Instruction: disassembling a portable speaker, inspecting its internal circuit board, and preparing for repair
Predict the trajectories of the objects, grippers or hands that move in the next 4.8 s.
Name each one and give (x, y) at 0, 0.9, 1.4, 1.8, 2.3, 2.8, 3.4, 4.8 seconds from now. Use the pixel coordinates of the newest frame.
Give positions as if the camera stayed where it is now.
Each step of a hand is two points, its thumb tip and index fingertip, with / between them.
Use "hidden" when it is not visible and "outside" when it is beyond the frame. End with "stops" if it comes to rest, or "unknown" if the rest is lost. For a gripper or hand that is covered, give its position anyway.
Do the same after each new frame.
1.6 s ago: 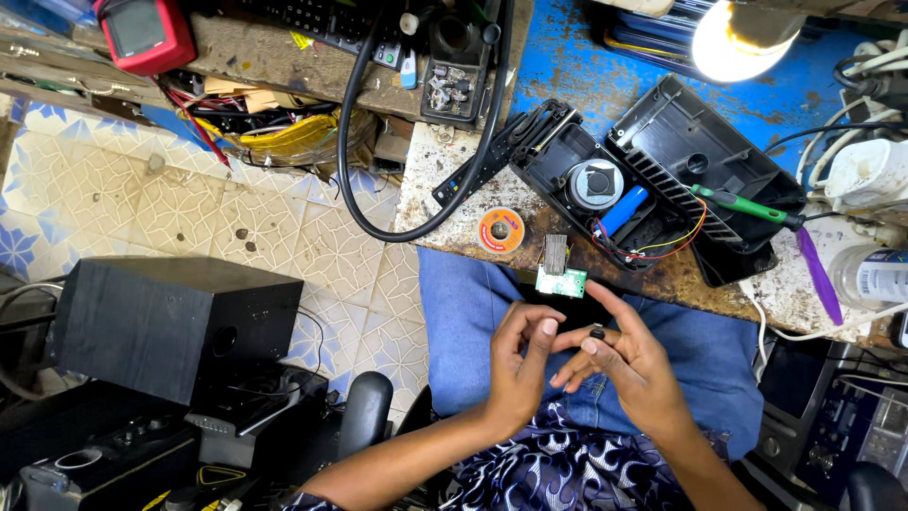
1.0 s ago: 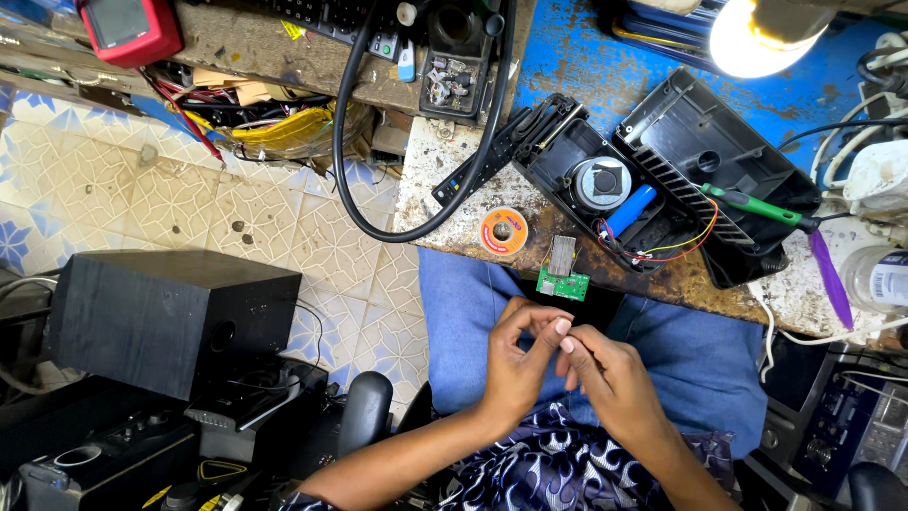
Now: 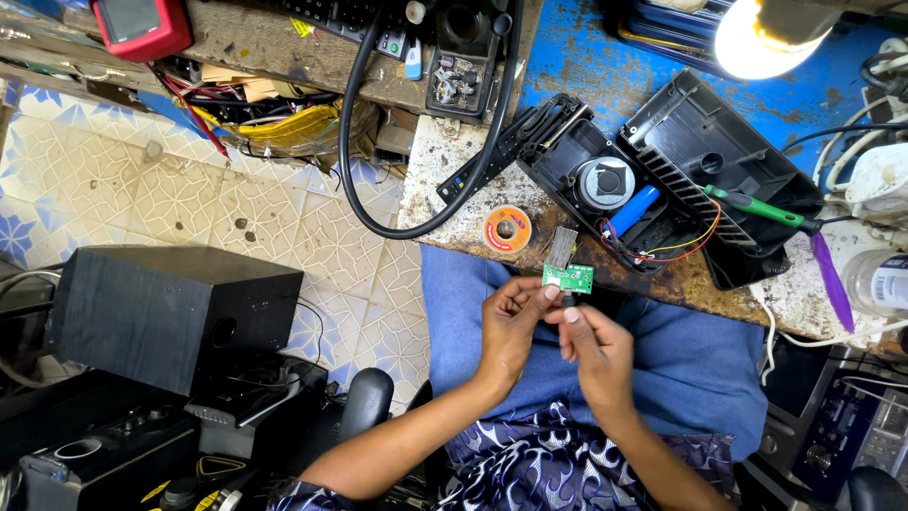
left hand: (552, 288)/(552, 280) (546, 287)/(556, 288) (547, 289)/(555, 288) (549, 289)/(555, 290) (561, 293)/(558, 286) (572, 289)/(567, 284) stops

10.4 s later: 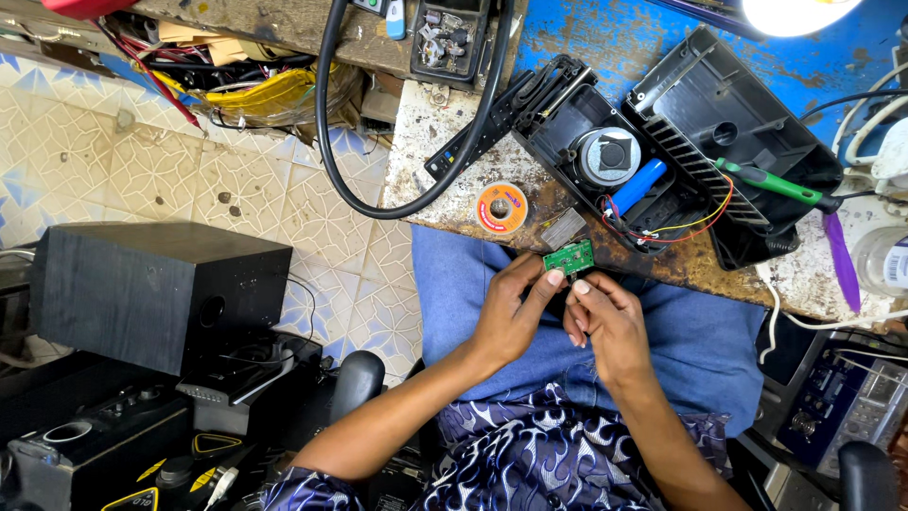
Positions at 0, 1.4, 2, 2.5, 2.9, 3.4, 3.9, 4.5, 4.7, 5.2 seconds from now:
small green circuit board: (569, 258) (587, 301) (586, 299) (585, 287) (578, 276) (580, 266) (579, 261) (572, 254) (568, 257) (562, 261)
small black connector: (573, 278) (587, 319) (590, 317) (584, 303) (581, 294) (576, 283) (573, 282) (569, 282) hidden hidden
left hand: (554, 271)/(561, 284) (562, 313)/(581, 322) (562, 316)/(578, 329) (567, 304)/(565, 315) (561, 288)/(558, 309) (558, 269)/(566, 293) (572, 277)/(574, 280) (568, 273)/(569, 276) (570, 275)/(571, 280) (567, 276)/(567, 291)
right hand: (579, 285)/(568, 301) (588, 328)/(601, 350) (591, 324)/(587, 340) (586, 310)/(584, 329) (583, 300)/(582, 323) (576, 291)/(571, 312) (575, 289)/(567, 305) (608, 281)/(596, 300) (576, 251)/(560, 212) (551, 248)/(547, 212)

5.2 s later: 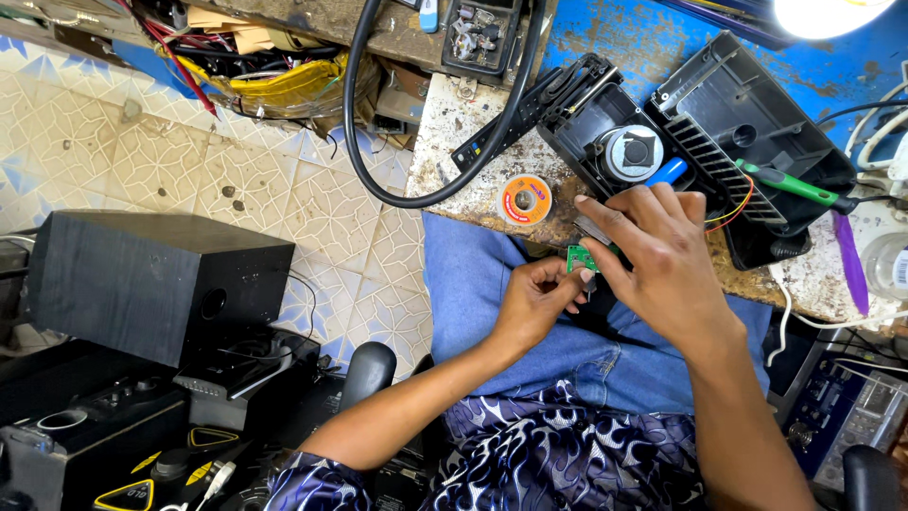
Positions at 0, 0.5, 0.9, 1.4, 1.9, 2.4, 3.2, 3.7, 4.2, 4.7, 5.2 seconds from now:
right hand: (580, 241)/(577, 205) (572, 230)/(586, 194) (568, 252)/(595, 196) (583, 291)/(567, 319) (594, 287)/(575, 312) (594, 287)/(575, 315) (599, 290)/(586, 310) (608, 266)/(609, 252) (616, 271)/(617, 255) (633, 264)/(627, 256) (628, 258)/(576, 236)

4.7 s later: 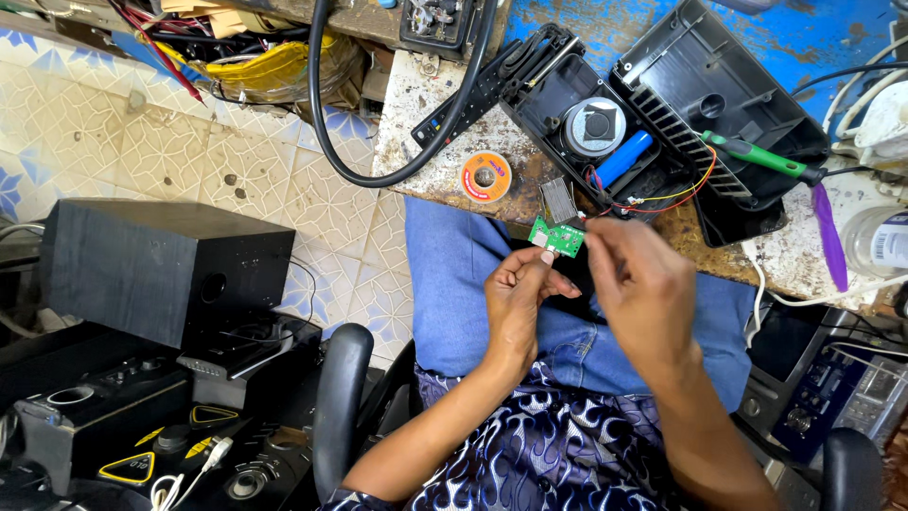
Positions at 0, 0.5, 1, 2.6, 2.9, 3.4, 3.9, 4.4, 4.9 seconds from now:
small green circuit board: (556, 237) (555, 237) (553, 237) (560, 244) (558, 242) (557, 241) (562, 235) (576, 239) (559, 242)
orange spool of solder wire: (485, 177) (485, 177) (485, 177) (485, 177) (485, 177) (485, 177) (485, 177) (491, 160) (511, 155)
left hand: (550, 257)/(554, 253) (548, 256)/(548, 252) (552, 256)/(555, 254) (554, 265)/(565, 266) (552, 265)/(564, 265) (545, 266)/(570, 265) (540, 267)/(558, 263) (562, 269)/(572, 271) (554, 263)/(571, 266)
right hand: (589, 238)/(583, 230) (584, 233)/(529, 210) (565, 235)/(540, 201) (902, 324)/(861, 237) (611, 321)/(598, 290) (605, 307)/(591, 285) (464, 314)/(464, 288) (478, 265)/(463, 247) (574, 229)/(560, 220)

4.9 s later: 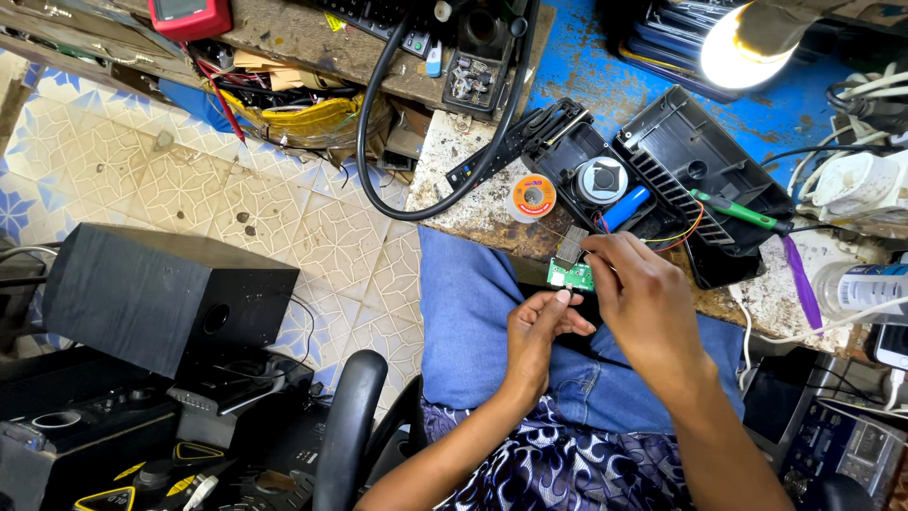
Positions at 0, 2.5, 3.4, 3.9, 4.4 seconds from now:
soldering iron with clear handle: hidden outside (753, 351) stops
right hand: (590, 257)/(578, 249) outside (803, 370)/(783, 367) (801, 359)/(780, 363) (807, 357)/(782, 362)

